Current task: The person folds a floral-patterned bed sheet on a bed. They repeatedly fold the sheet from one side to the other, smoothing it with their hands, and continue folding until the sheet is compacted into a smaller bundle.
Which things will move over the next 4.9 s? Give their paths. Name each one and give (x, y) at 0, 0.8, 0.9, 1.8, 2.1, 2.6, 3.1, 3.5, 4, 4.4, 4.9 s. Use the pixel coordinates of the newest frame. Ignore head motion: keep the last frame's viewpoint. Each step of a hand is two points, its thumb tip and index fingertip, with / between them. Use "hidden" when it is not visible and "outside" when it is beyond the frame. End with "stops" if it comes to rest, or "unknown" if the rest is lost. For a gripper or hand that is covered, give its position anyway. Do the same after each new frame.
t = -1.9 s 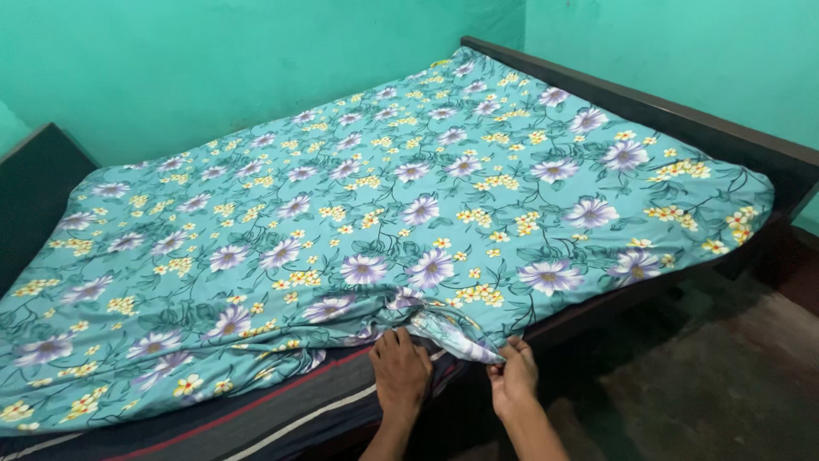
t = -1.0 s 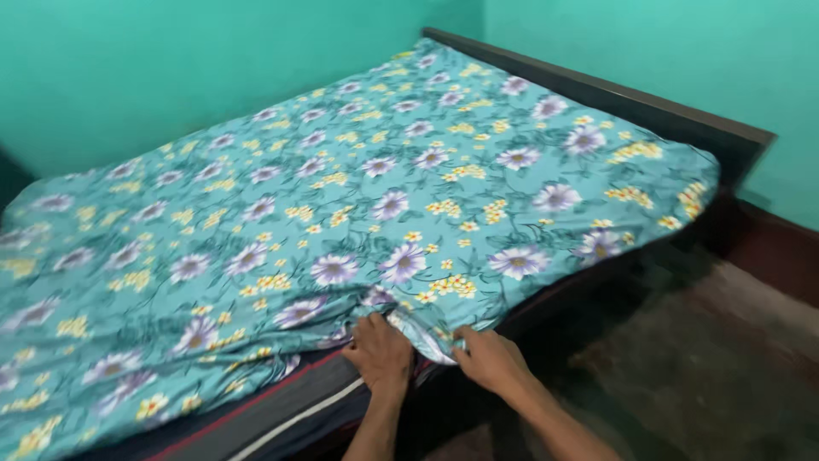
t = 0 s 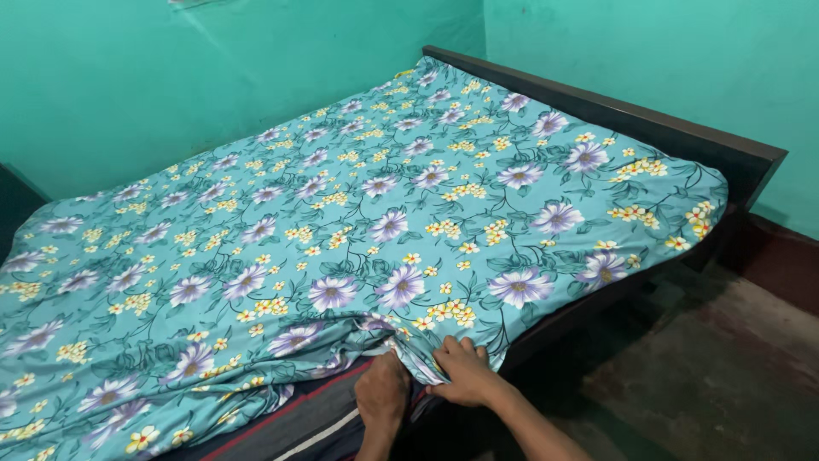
left hand: (399, 356)/(395, 366) (396, 355)/(393, 370) (397, 353)/(393, 369) (405, 350)/(398, 361) (406, 352)/(395, 357) (403, 353)/(393, 359) (402, 353)/(394, 362) (417, 360)/(408, 350) (429, 338)/(418, 339) stops
right hand: (430, 396)/(436, 364) (451, 342)/(457, 330) (449, 347)/(456, 331) (439, 315)/(433, 298) (443, 307)/(435, 309) (422, 346)/(426, 326) (436, 318)/(442, 300) (426, 350)/(425, 334) (463, 382)/(467, 352) (523, 365)/(517, 358) (510, 338)/(505, 344)

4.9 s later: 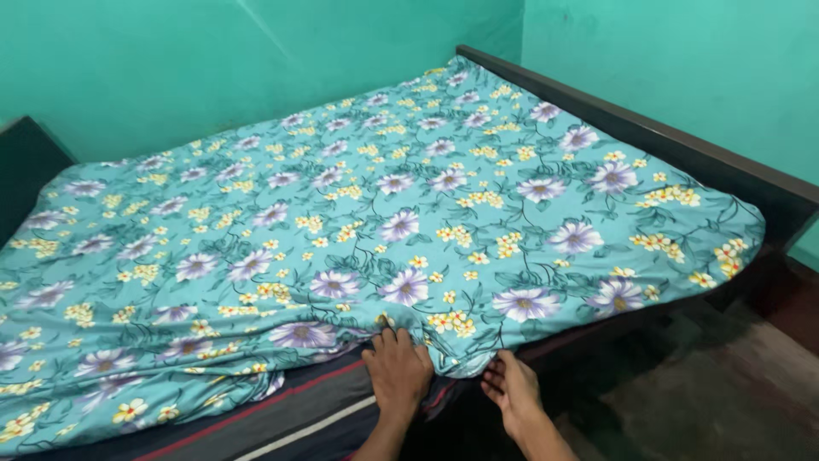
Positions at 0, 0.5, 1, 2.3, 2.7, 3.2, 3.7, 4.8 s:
left hand: (417, 345)/(406, 347) (418, 348)/(408, 347) (420, 346)/(408, 345) (418, 348)/(407, 349) (417, 348)/(407, 350) (426, 348)/(405, 320) (425, 342)/(401, 327) (445, 346)/(427, 306)
right hand: (500, 353)/(495, 358) (512, 358)/(508, 354) (509, 362)/(510, 357) (522, 364)/(501, 355) (527, 369)/(509, 358) (476, 357)/(462, 366) (466, 296)/(479, 283) (461, 300)/(479, 300)

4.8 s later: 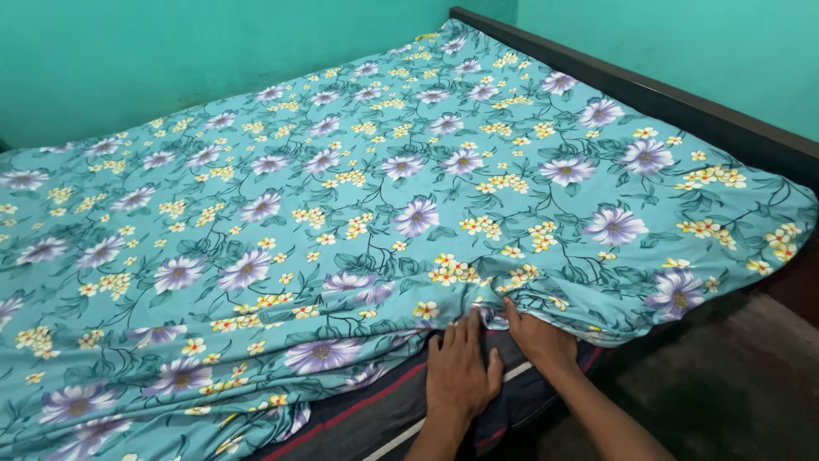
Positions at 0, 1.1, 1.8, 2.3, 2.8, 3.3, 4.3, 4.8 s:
teal floral bed sheet: (416, 218) (428, 217) (420, 217) (431, 219) (422, 219) (415, 217) (428, 219) (434, 221)
left hand: (496, 353)/(470, 309) (491, 284)/(470, 281) (494, 297)/(477, 298) (498, 300)/(470, 294) (502, 296)/(480, 295) (498, 289)/(478, 288) (504, 296)/(481, 295) (511, 299)/(487, 297)
right hand: (505, 299)/(521, 297) (510, 297)/(519, 285) (504, 292)/(512, 288) (526, 359)/(527, 347) (609, 350)/(600, 347) (595, 331)/(594, 327) (645, 330)/(617, 321) (674, 330)/(641, 317)

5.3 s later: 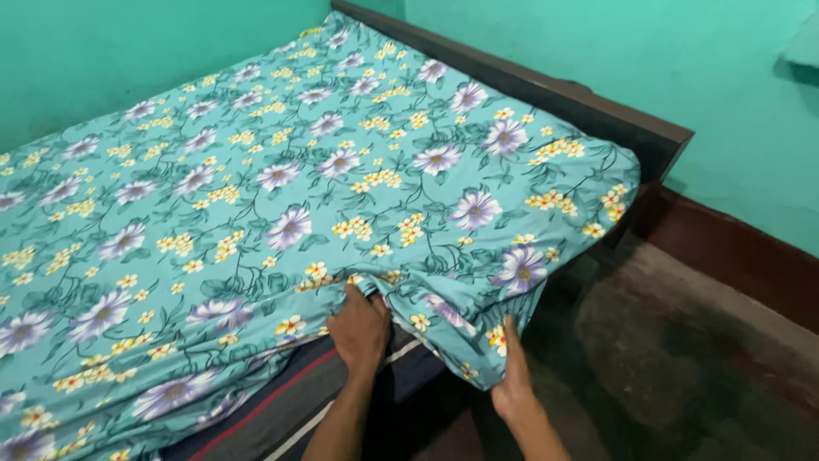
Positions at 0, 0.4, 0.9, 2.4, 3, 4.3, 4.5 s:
left hand: (377, 294)/(357, 296) (375, 295)/(355, 297) (375, 296)/(354, 296) (381, 287)/(354, 276) (382, 290)/(361, 296) (457, 286)/(447, 263) (456, 282)/(442, 260)
right hand: (505, 324)/(488, 319) (502, 344)/(489, 335) (505, 345)/(496, 336) (423, 288)/(416, 250) (447, 276)/(446, 271) (459, 263)/(457, 269) (472, 269)/(467, 290)

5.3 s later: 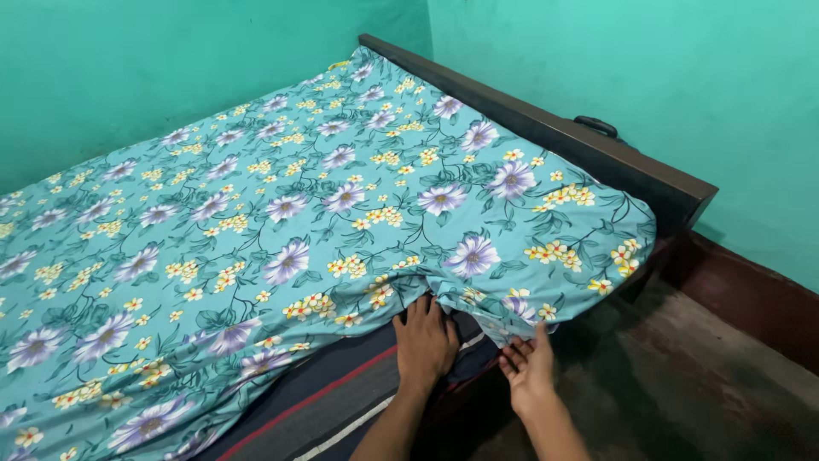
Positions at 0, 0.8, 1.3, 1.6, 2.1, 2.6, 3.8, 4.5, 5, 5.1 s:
teal floral bed sheet: (285, 262) (290, 262) (287, 263) (288, 263) (287, 264) (284, 264) (286, 263) (269, 262) (263, 271) (265, 270)
left hand: (448, 321)/(436, 299) (450, 325)/(436, 296) (454, 325)/(434, 301) (440, 325)/(435, 304) (456, 328)/(436, 303) (449, 320)/(439, 306) (452, 322)/(439, 305) (456, 326)/(453, 321) (457, 323)/(445, 312) (458, 318)/(446, 310)
right hand: (537, 326)/(526, 335) (529, 344)/(531, 333) (516, 379)/(545, 363) (471, 401)/(478, 386) (477, 378)/(481, 322) (520, 266)/(526, 247) (453, 296)/(448, 254) (475, 305)/(479, 304) stops

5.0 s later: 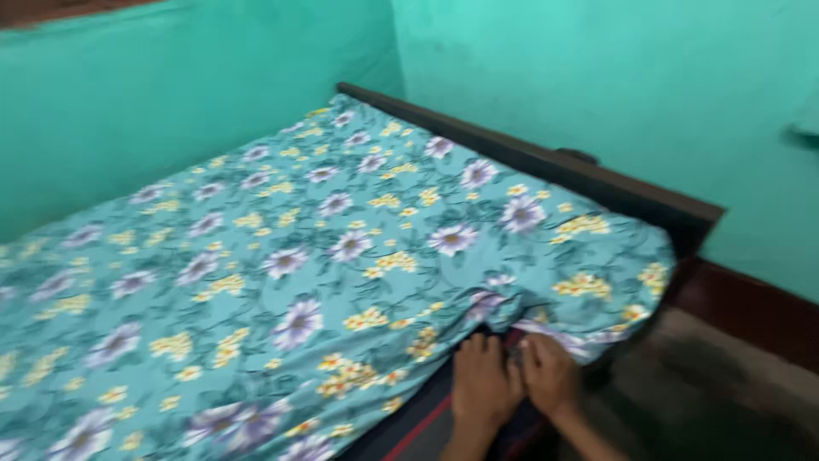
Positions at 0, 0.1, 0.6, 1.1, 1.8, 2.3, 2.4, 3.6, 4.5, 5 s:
teal floral bed sheet: (297, 324) (299, 323) (309, 317) (320, 316) (312, 319) (316, 324) (317, 325) (311, 317) (315, 319) (317, 321)
left hand: (514, 361)/(498, 350) (512, 356)/(498, 348) (509, 334)/(496, 338) stops
right hand: (526, 341)/(527, 342) (528, 338)/(528, 340) (531, 343)/(530, 345) (532, 342)/(530, 344) (534, 343)/(534, 345) (533, 344)/(533, 343) (532, 345)/(533, 344) (615, 346)/(606, 346) (622, 384)/(614, 377) (589, 386)/(587, 336)

